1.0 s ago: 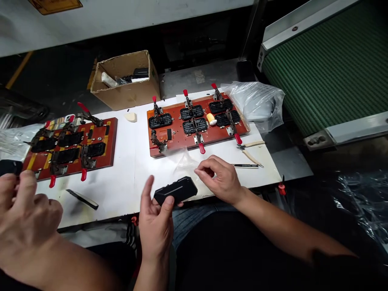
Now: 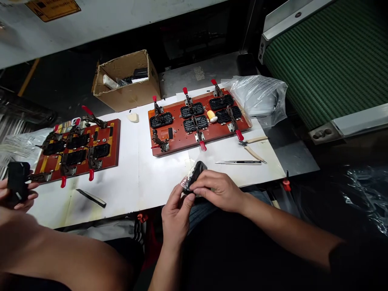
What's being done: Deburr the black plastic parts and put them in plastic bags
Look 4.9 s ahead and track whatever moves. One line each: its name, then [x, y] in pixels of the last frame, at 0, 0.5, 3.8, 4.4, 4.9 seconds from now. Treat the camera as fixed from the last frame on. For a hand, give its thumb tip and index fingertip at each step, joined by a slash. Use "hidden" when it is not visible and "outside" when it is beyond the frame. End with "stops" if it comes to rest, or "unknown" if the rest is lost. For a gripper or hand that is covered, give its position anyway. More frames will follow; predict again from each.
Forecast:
black plastic cover: hidden hidden [233, 122] [167, 176] [169, 175]
left hand: [192, 194]/[185, 179] [176, 185]/[172, 176] [202, 174]/[198, 133] [159, 180]/[162, 169] [164, 181]/[164, 174]
right hand: [196, 191]/[190, 190] [193, 173]/[196, 175] [175, 94]/[171, 73] [178, 187]/[170, 157] [184, 184]/[170, 162]

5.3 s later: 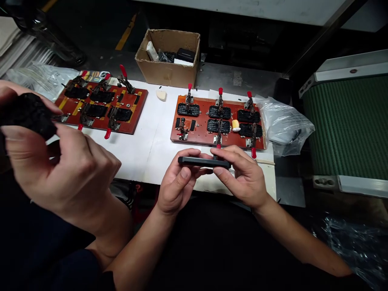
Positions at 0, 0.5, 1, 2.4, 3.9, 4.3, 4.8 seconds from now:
black plastic cover: [204, 162] [205, 160] [205, 162] [226, 158] [222, 154] [219, 151] [232, 158]
left hand: [188, 168]/[199, 152] [209, 168]/[210, 161] [224, 165]/[223, 159] [201, 174]/[201, 165] [227, 177]/[224, 143] [220, 169]/[219, 146] [217, 179]/[233, 169]
right hand: [215, 171]/[212, 151] [219, 170]/[221, 147] [218, 167]/[219, 145] [261, 152]/[249, 145] [227, 151]/[219, 160] [219, 157]/[210, 159] [252, 166]/[236, 124]

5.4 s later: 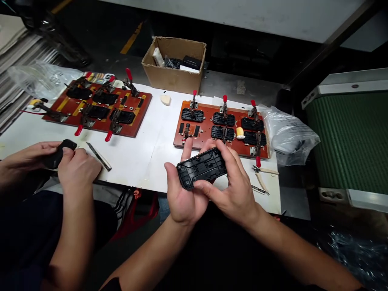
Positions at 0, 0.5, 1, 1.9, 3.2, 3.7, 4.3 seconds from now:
black plastic cover: [201, 169] [192, 168] [189, 171] [188, 172] [187, 171] [187, 173] [183, 172]
left hand: [166, 160]/[192, 138] [156, 160]/[187, 145] [150, 167]/[189, 148] [149, 167]/[180, 156] [151, 162]/[182, 155] [150, 160]/[183, 146] [151, 159]/[183, 154]
right hand: [195, 184]/[215, 139] [201, 173]/[198, 165] [183, 179]/[174, 177] [185, 183]/[173, 179] [191, 174]/[180, 171] [208, 161]/[197, 157] [188, 197]/[174, 185]

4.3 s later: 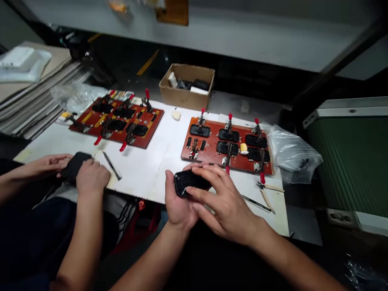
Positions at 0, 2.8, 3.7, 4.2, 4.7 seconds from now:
black plastic cover: [192, 182] [162, 152] stops
left hand: [168, 168]/[197, 165] [256, 204]/[249, 187] [198, 133]/[195, 129] [199, 139]/[191, 126] [188, 144]/[188, 154]

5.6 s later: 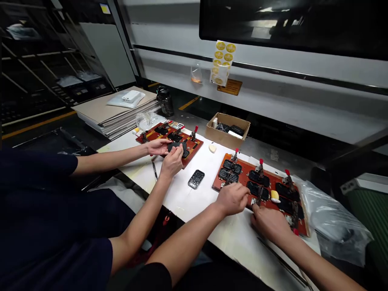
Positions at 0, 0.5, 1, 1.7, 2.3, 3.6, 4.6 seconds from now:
black plastic cover: [258, 191] [258, 191] [254, 189] [240, 227] [236, 221] [220, 220] [223, 211]
cutters with cream handles: [300, 255] [300, 255] [300, 255] [300, 255] [307, 271] [243, 228] [302, 251]
left hand: [244, 195]/[246, 193] [248, 193]/[245, 192] [247, 193]/[245, 191] [253, 246]/[245, 216] [247, 222]/[234, 199] [221, 216]/[218, 197] [232, 220]/[222, 189]
right hand: [256, 214]/[257, 214] [267, 187]/[272, 191] [247, 181]/[251, 181] [254, 256]/[256, 248] [312, 273]/[301, 254] [248, 231]/[243, 225] [295, 273]/[289, 255]

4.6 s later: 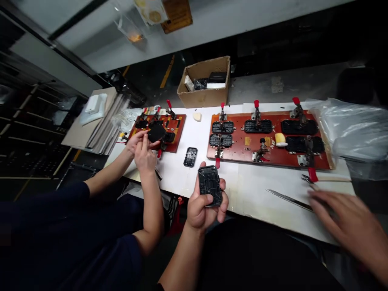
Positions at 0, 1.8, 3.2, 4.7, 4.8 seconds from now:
black plastic cover: [210, 186] [233, 188] [239, 188] [246, 186] [242, 184]
slim metal deburring knife: [292, 200] [272, 194] [254, 200] [289, 226] [293, 214]
left hand: [214, 195]/[203, 164] [243, 204]/[238, 175] [243, 201]/[239, 171] [256, 198]/[245, 173] [247, 187]/[233, 164]
right hand: [308, 212]/[302, 196] [271, 203]/[263, 188] [261, 207]/[247, 196] [272, 231]/[259, 225] [268, 223]/[262, 216]

